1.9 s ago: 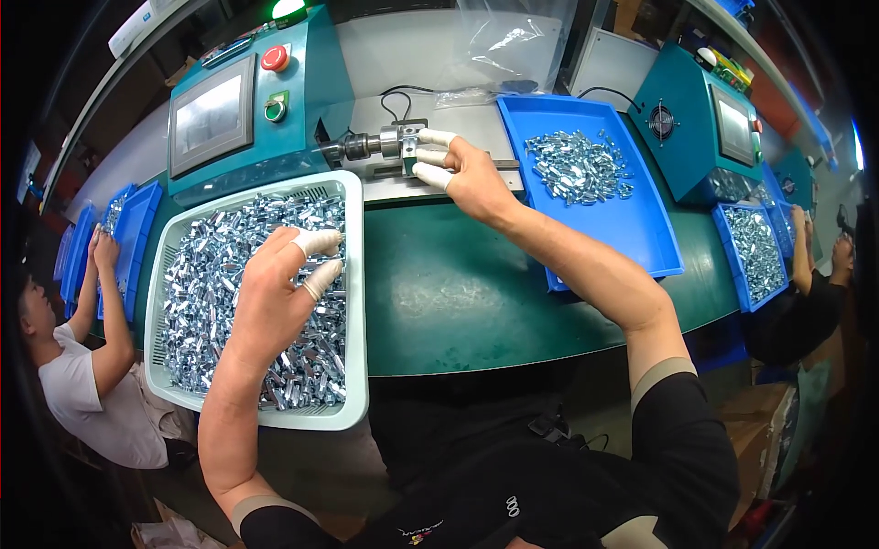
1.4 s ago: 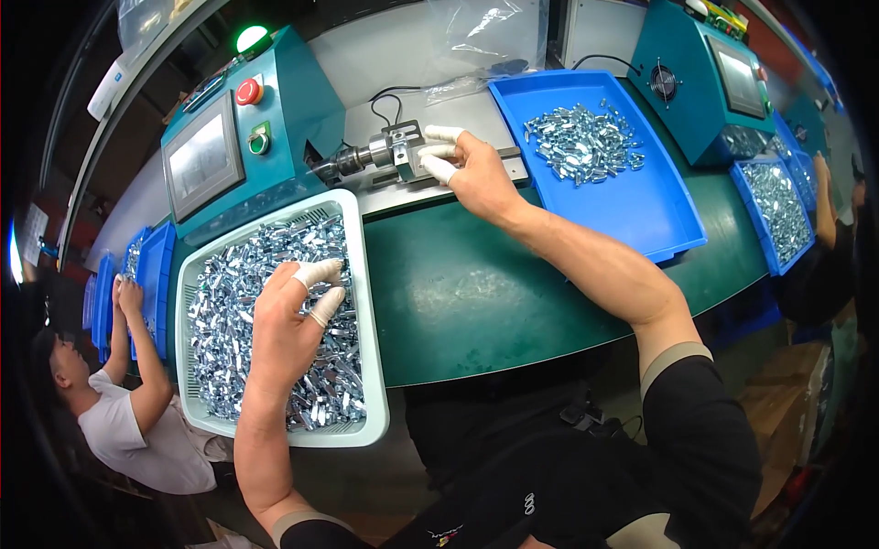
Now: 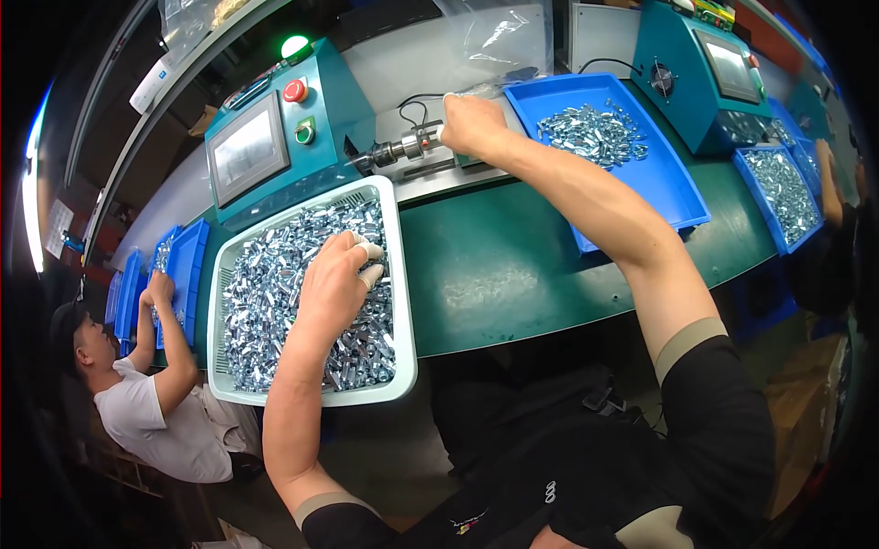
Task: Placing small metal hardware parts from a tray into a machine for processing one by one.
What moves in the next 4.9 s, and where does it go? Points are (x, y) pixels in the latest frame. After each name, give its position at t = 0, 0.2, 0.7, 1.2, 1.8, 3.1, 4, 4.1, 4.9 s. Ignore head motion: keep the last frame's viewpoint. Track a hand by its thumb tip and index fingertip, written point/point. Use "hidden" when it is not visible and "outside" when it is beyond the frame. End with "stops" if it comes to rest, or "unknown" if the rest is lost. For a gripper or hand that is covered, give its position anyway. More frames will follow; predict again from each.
sliding metal fixture with green block: (466, 155) (466, 155) (466, 155) (466, 155) (466, 155) (443, 152) (439, 152) (439, 153) (457, 151)
small silver metal part: hidden hidden (367, 244) (391, 232) (458, 130) (439, 143) (425, 147) (425, 148) (449, 141)
left hand: (377, 273)/(375, 255) (369, 274)/(369, 258) (368, 257)/(361, 235) (379, 259)/(370, 212) (376, 259)/(366, 214) (372, 258)/(362, 213) (362, 262)/(355, 219) (362, 262)/(356, 220) (359, 268)/(357, 249)
right hand: (454, 128)/(456, 118) (485, 113)/(489, 90) (448, 196)/(443, 187) (397, 228)/(398, 224) (464, 127)/(466, 126) (450, 161)/(451, 139) (462, 146)/(461, 128) (464, 146)/(462, 128) (461, 140)/(471, 123)

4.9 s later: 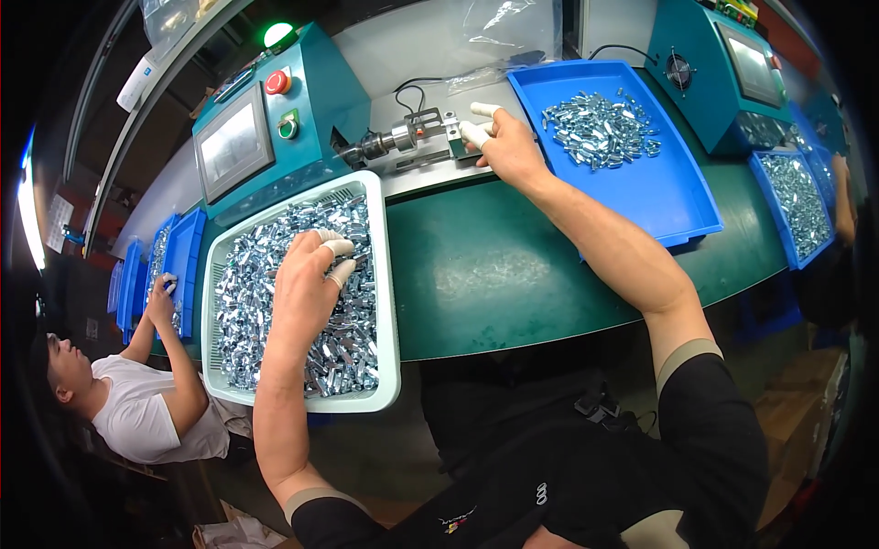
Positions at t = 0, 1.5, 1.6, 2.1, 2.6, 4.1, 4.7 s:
sliding metal fixture with green block: (457, 141) (446, 146) (446, 146) (446, 146) (446, 146) (439, 143) (420, 144)
small silver metal part: hidden (383, 218) (370, 219) (467, 112) (460, 115) (446, 128) (423, 134)
left hand: (351, 265)/(349, 245) (375, 238)/(360, 197) (368, 240)/(351, 199) (365, 250)/(352, 205) (369, 253)/(358, 210) (367, 253)/(357, 211) (371, 261)/(364, 218)
right hand: (464, 127)/(476, 108) (385, 234)/(379, 222) (375, 226)/(372, 214) (471, 110)/(471, 108) (459, 113)/(469, 114) (463, 151)/(467, 120) (438, 160)/(438, 128)

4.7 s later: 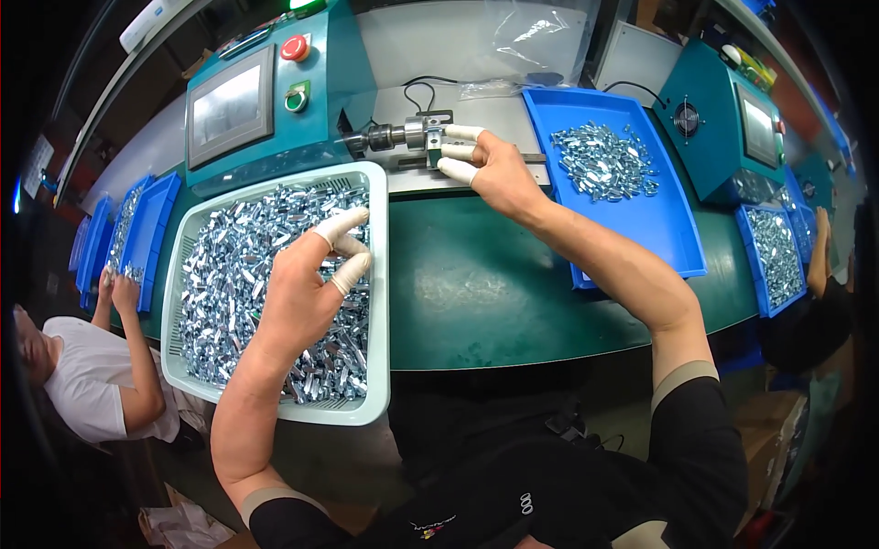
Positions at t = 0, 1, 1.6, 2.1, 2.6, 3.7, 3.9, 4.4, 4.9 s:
sliding metal fixture with green block: (437, 145) (471, 147) (477, 150) (477, 150) (477, 150) (477, 150) (477, 150) (470, 148) (447, 147)
small silver metal part: (433, 135) (463, 133) hidden hidden hidden hidden hidden hidden hidden
small silver metal part: hidden hidden hidden hidden (365, 217) (466, 122) (468, 125) (469, 132) (444, 133)
left hand: (365, 262)/(365, 214) (333, 253)/(336, 222) (342, 239)/(337, 230) (353, 238)/(349, 228) (358, 237)/(352, 221) (361, 251)/(354, 229) (362, 251)/(356, 228) (356, 248)/(351, 224) (354, 249)/(350, 225)
right hand: (444, 165)/(447, 131) (474, 141)/(486, 118) (461, 115)/(465, 109) (514, 160)/(516, 142) (379, 210)/(372, 202) (469, 122)/(471, 121) (466, 123)/(472, 119) (491, 133)/(495, 116) (459, 153)/(463, 124)

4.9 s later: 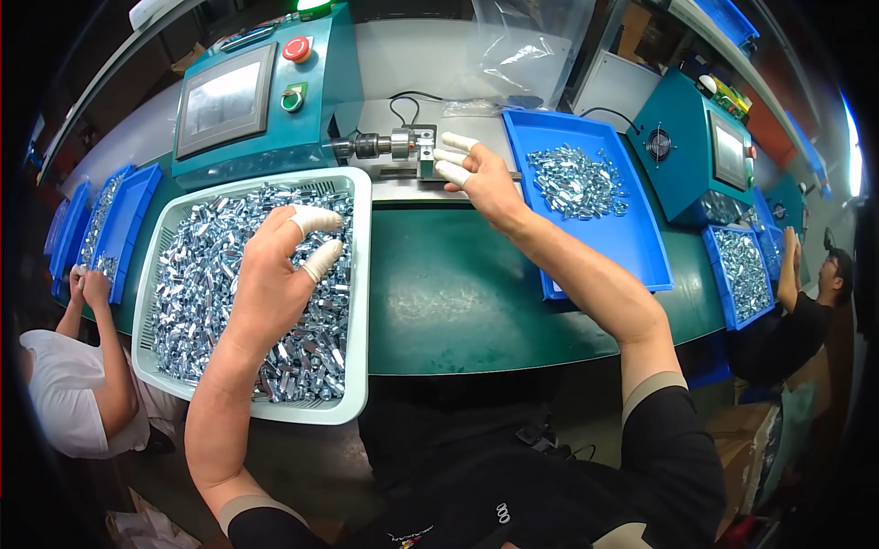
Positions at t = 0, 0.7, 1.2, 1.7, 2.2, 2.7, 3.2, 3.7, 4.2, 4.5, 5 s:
sliding metal fixture with green block: (430, 159) (437, 155) (436, 158) (461, 163) (461, 163) (461, 163) (461, 163) (461, 163) (461, 163) (446, 160) (447, 163)
small silver metal part: hidden hidden hidden hidden hidden (333, 241) (360, 231) (450, 139) (452, 143) (445, 149) (457, 149)
left hand: (335, 249)/(334, 225) (323, 258)/(325, 231) (318, 263)/(324, 234) (310, 259)/(315, 236) (311, 249)/(311, 236) (330, 251)/(330, 236) (351, 263)/(345, 237) (347, 258)/(343, 228) (348, 259)/(348, 231) (341, 260)/(340, 231) (367, 250)/(363, 227)
right hand: (439, 167)/(444, 139) (445, 160)/(444, 146) (450, 157)/(450, 141) (432, 137)/(455, 122) (474, 130)/(481, 126) (450, 205)/(446, 189) (378, 229)/(377, 222) (454, 139)/(457, 139) (454, 142)/(457, 143) (462, 151)/(468, 139) (482, 167)/(482, 149)

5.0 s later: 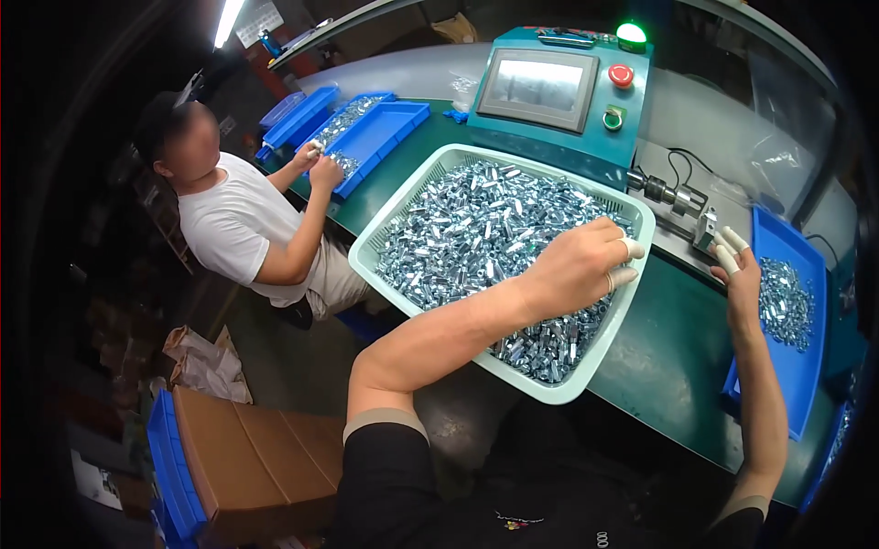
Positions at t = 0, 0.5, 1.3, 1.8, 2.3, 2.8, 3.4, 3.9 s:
small silver metal part: (707, 221) (691, 209) (680, 207) (688, 209) hidden hidden hidden hidden
left hand: (632, 275)/(639, 256) (607, 277)/(623, 258) (602, 276)/(615, 257) (598, 275)/(610, 256) (591, 274)/(605, 255) (581, 268)/(590, 255) (577, 254)/(577, 246) (599, 245)/(603, 235)
right hand: (722, 247)/(725, 230) (692, 238)/(695, 218) (679, 235)/(683, 215) (695, 235)/(701, 216) (686, 204)/(706, 197) (751, 228)/(761, 214) (671, 264)/(673, 238) (614, 257)/(612, 241)

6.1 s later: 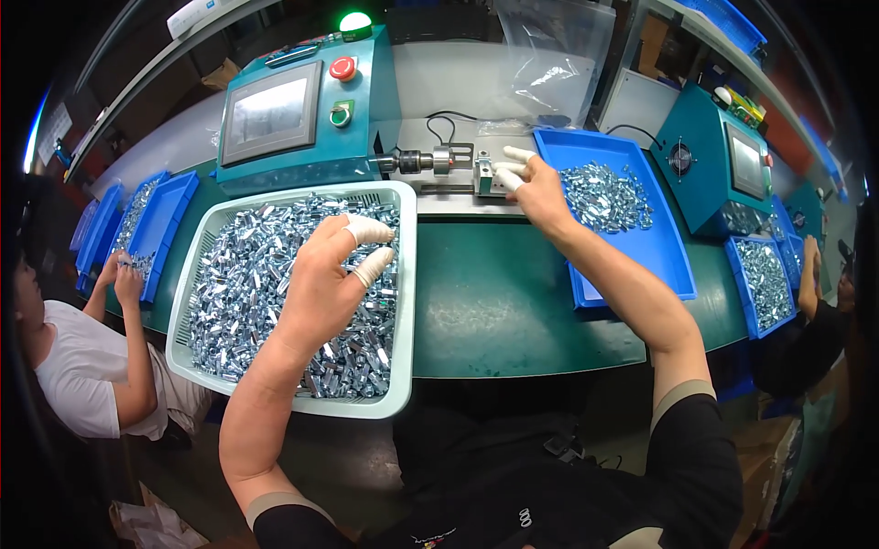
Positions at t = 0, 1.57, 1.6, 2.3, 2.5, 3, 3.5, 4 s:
sliding metal fixture with green block: (488, 177) (468, 174) (469, 174) (493, 180) stops
small silver metal part: (483, 165) (454, 165) (455, 165) hidden hidden hidden hidden hidden
small silver metal part: hidden hidden hidden hidden hidden hidden (384, 226) (481, 183)
left hand: (388, 256)/(386, 238) (369, 266)/(371, 246) (369, 265)/(372, 245) (366, 251)/(368, 233) (369, 247)/(371, 230) (369, 250)/(372, 229) (379, 245)/(370, 239) (370, 251)/(367, 236)
right hand: (499, 173)/(506, 155) (484, 184)/(488, 160) (484, 183)/(489, 160) (470, 155)/(491, 138) (486, 153)/(492, 141) (546, 167)/(550, 145) (407, 219)/(401, 213) (489, 189)/(483, 174)

